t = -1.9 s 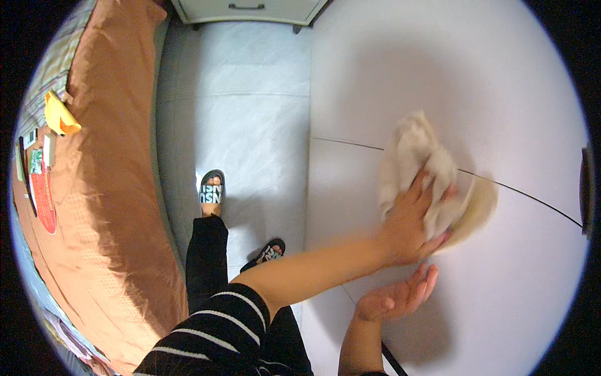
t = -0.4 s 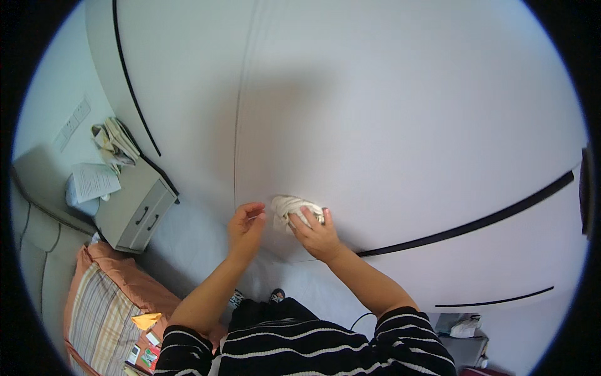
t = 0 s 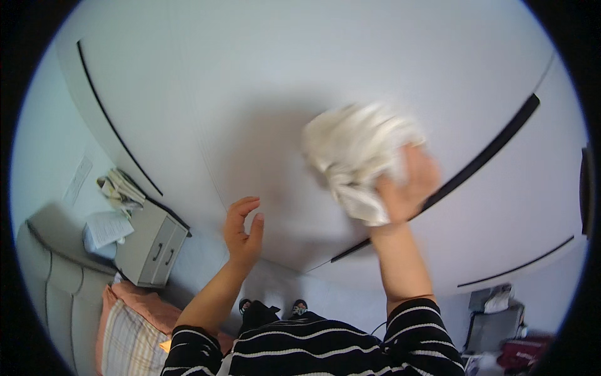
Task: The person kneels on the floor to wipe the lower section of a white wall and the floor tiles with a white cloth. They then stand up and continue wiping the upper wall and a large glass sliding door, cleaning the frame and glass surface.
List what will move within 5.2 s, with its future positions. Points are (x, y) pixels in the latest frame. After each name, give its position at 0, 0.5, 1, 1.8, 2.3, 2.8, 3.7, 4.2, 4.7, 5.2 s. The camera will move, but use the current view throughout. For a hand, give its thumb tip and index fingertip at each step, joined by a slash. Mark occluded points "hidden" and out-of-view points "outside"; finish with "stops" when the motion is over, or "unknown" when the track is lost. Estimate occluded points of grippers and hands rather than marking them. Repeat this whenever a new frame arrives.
white cleaning cloth: (362, 155) (365, 142) (334, 268) (440, 263) (441, 282) (512, 233) (490, 282) (546, 260) (513, 277) (529, 276)
left hand: (258, 215)/(257, 205) (276, 210)/(283, 201) (305, 245)/(316, 245) (385, 252)/(409, 244) (437, 250)/(454, 242) (438, 252)/(459, 244) (478, 289)/(490, 284) (526, 276)/(533, 273) (517, 269)/(524, 265) (518, 270)/(525, 265)
right hand: (358, 181)/(365, 179) (361, 181)/(371, 178) (324, 262)/(331, 265) (434, 254)/(441, 255) (434, 268)/(436, 270) (492, 247)/(500, 244) (483, 275)/(485, 278) (542, 256)/(546, 256) (516, 272)/(514, 276) (533, 269)/(533, 272)

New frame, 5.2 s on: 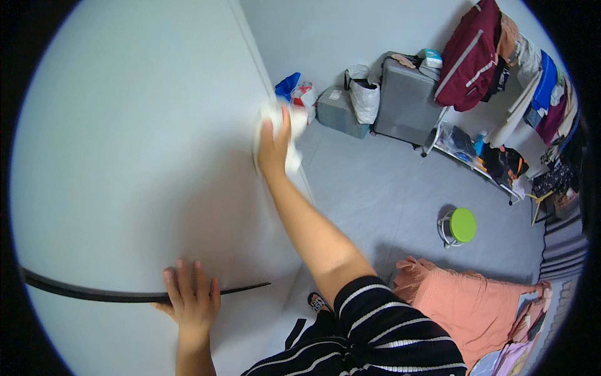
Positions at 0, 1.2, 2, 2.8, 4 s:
white cleaning cloth: (284, 136) (249, 133) (266, 96) (288, 159) (215, 83)
left hand: (209, 279)/(196, 262) (237, 228)/(229, 206) (292, 138)/(291, 117) (281, 132)/(267, 127) (287, 144)/(280, 133)
right hand: (263, 125)/(282, 112) (234, 164)/(254, 132) (265, 100)/(258, 86) (281, 159)/(277, 162) (239, 95)/(216, 83)

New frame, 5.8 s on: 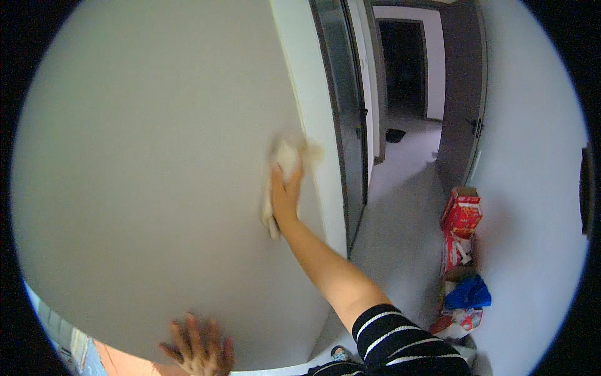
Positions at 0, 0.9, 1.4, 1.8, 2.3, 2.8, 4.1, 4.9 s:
white cleaning cloth: (285, 174) (255, 105) outside (280, 193) (244, 89) (288, 116) (347, 68) (350, 70)
left hand: (227, 341)/(213, 323) (267, 263)/(254, 246) (261, 255)/(247, 240) (263, 256)/(247, 244) (244, 254)/(225, 239) (216, 217)/(196, 198) (351, 71)/(336, 67) (353, 71)/(342, 66)
right hand: (272, 169)/(293, 154) (244, 148)/(243, 108) outside (279, 217)/(270, 205) (231, 136)/(232, 92) (296, 113)/(286, 109) (346, 68)/(343, 60) (354, 55)/(356, 54)

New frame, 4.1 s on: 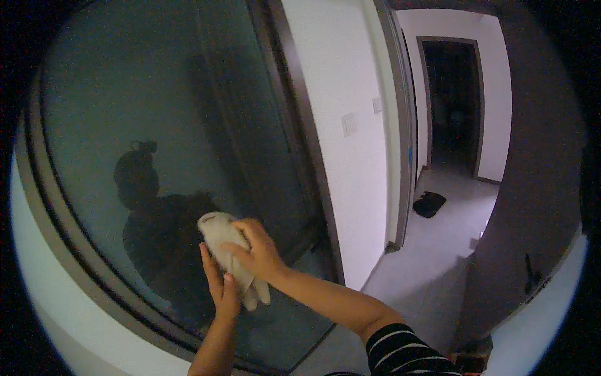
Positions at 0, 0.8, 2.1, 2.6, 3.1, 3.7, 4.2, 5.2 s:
white cleaning cloth: (228, 249) (242, 250) (30, 149) hidden hidden hidden hidden hidden
left hand: (220, 272)/(197, 253) (244, 258)/(213, 247) (74, 310)/(33, 271) (91, 296)/(53, 271) (97, 292)/(57, 264) (93, 290)/(56, 258) unknown
right hand: (228, 248)/(229, 219) (327, 145)/(339, 137) (48, 147)/(34, 137) unknown

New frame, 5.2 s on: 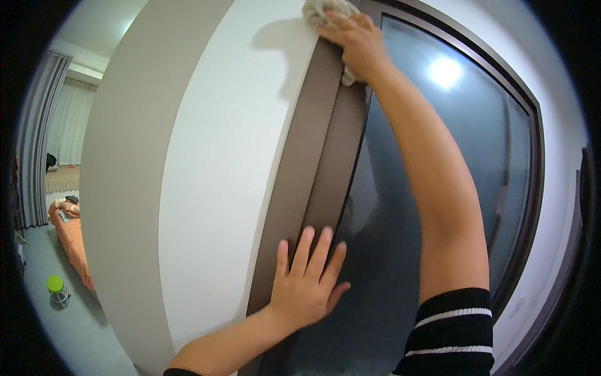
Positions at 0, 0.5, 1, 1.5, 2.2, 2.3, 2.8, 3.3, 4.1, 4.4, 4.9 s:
white cleaning cloth: (331, 19) (390, 18) (382, 28) (487, 95) (345, 92) (380, 96) (486, 136) (473, 148) (347, 311) (379, 117) (310, 229)
left hand: (345, 285)/(342, 245) (332, 251)/(319, 210) (323, 252)/(316, 215) (304, 262)/(301, 228) (301, 252)/(300, 223) (303, 248)/(302, 219) (319, 237)/(314, 207) unknown
right hand: (344, 39)/(317, 28) (399, 30)/(381, 13) (389, 31)/(382, 16) (482, 104)/(481, 92) (356, 108)/(336, 95) (387, 111)/(371, 96) (482, 136)/(479, 132) (470, 162)/(467, 147) (361, 321)/(356, 316) (391, 117)/(390, 93) (310, 260)/(300, 245)

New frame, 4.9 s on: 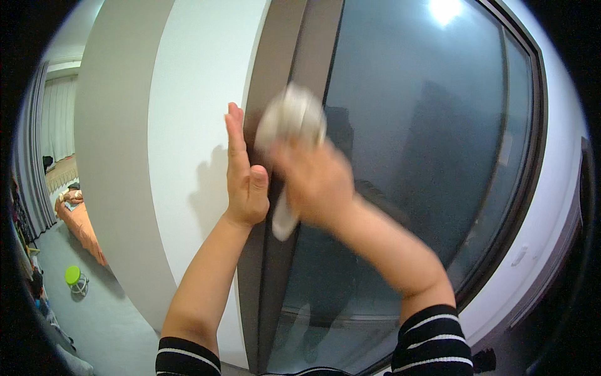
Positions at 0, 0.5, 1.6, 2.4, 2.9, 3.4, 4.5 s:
white cleaning cloth: (291, 127) (311, 86) (519, 94) (515, 51) (494, 46) (397, 272) (522, 141)
left hand: (261, 171)/(226, 113) (262, 160)/(249, 103) (354, 154)/(347, 111) (372, 140)/(361, 99) (352, 135)/(342, 96) (424, 219)/(434, 183) (456, 205)/(466, 173)
right hand: (295, 169)/(279, 146) (334, 104)/(325, 88) (509, 114)/(512, 94) (504, 48)/(509, 47) (496, 58)/(491, 39) (407, 284)/(397, 276) (515, 163)/(519, 146)

